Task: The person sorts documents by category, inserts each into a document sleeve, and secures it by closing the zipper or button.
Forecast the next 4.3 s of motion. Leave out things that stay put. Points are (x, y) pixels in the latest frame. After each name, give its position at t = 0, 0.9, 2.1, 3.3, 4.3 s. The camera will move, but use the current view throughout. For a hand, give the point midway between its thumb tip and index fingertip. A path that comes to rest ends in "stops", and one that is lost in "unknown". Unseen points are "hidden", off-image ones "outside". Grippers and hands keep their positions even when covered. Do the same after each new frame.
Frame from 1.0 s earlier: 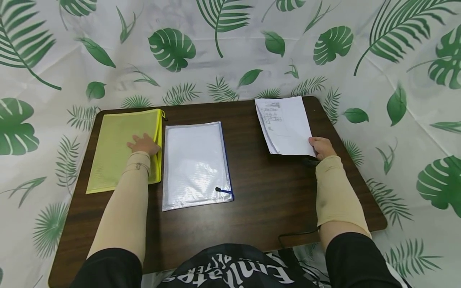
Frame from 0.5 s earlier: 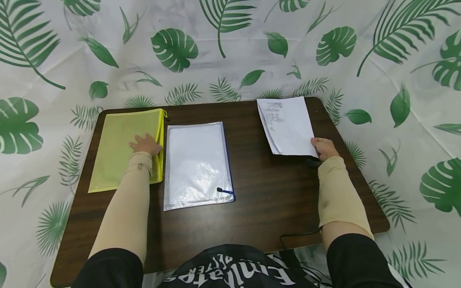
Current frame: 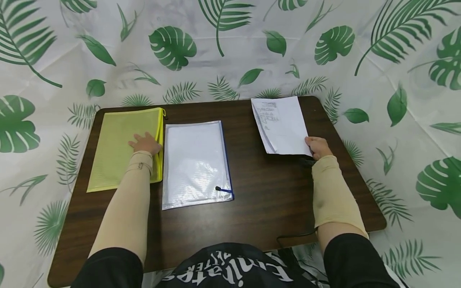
stack of white printed papers: (281, 126) (279, 127) (275, 127) (262, 126) hidden
right hand: (308, 139) (305, 138) (300, 139) (290, 137) unknown

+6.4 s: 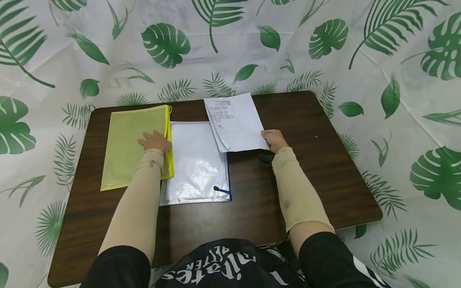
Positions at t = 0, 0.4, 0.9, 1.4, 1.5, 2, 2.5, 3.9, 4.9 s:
yellow zippered document sleeve: (142, 145) (144, 144) (145, 144) (148, 144) (149, 144) stops
stack of white printed papers: (236, 123) (232, 125) (232, 124) (218, 126) (219, 127) (219, 127) (212, 128) (212, 130) (208, 133)
right hand: (264, 133) (261, 134) (260, 133) (248, 134) (248, 134) (247, 134) (241, 135) (241, 134) (234, 136)

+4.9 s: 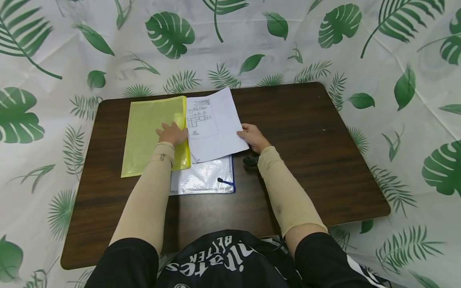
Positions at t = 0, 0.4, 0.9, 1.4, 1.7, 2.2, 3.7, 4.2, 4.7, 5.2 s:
stack of white printed papers: (212, 126) (211, 125) (209, 125) (210, 125) (209, 126) (209, 127) (202, 130) (199, 130) stops
left hand: (182, 125) (182, 125) (181, 125) (184, 130) (186, 135) (187, 137) (186, 131) stops
right hand: (238, 129) (237, 131) (235, 135) (235, 133) (235, 133) (234, 133) (230, 129) (228, 128) (225, 128) (224, 127)

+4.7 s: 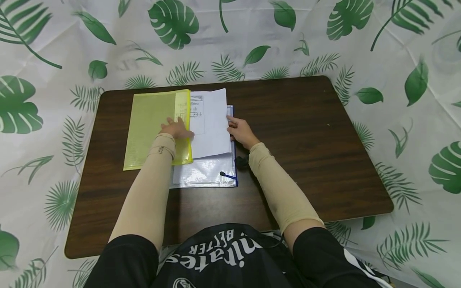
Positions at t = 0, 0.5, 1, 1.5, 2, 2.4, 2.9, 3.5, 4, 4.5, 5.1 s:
stack of white printed papers: (201, 124) (200, 125) (199, 123) (195, 123) (195, 124) (194, 124) (192, 124) (192, 125) (189, 124) stops
right hand: (228, 122) (227, 121) (226, 121) (222, 121) (223, 123) (223, 124) (220, 125) (220, 122) (216, 122) stops

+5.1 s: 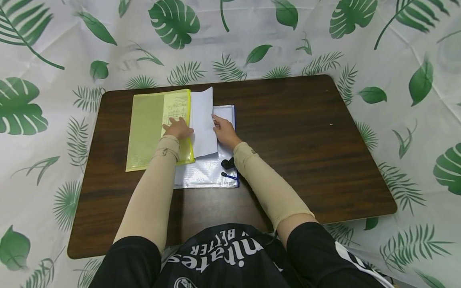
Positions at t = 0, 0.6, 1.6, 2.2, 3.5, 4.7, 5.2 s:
stack of white printed papers: (188, 124) (188, 125) (183, 126) (180, 126) (176, 127) (171, 128) (171, 128)
right hand: (215, 121) (216, 121) (212, 124) (209, 125) (205, 126) stops

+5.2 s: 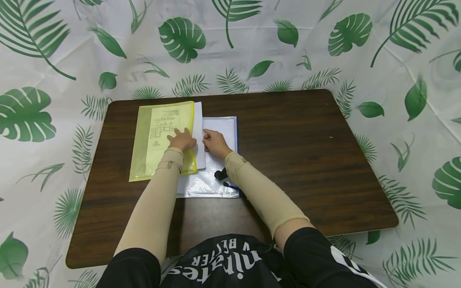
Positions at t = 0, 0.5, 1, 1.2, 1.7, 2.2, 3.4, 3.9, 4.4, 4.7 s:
right hand: (205, 135) (201, 135) (201, 136) (201, 136) (197, 136) (196, 137) (202, 126) (199, 113) unknown

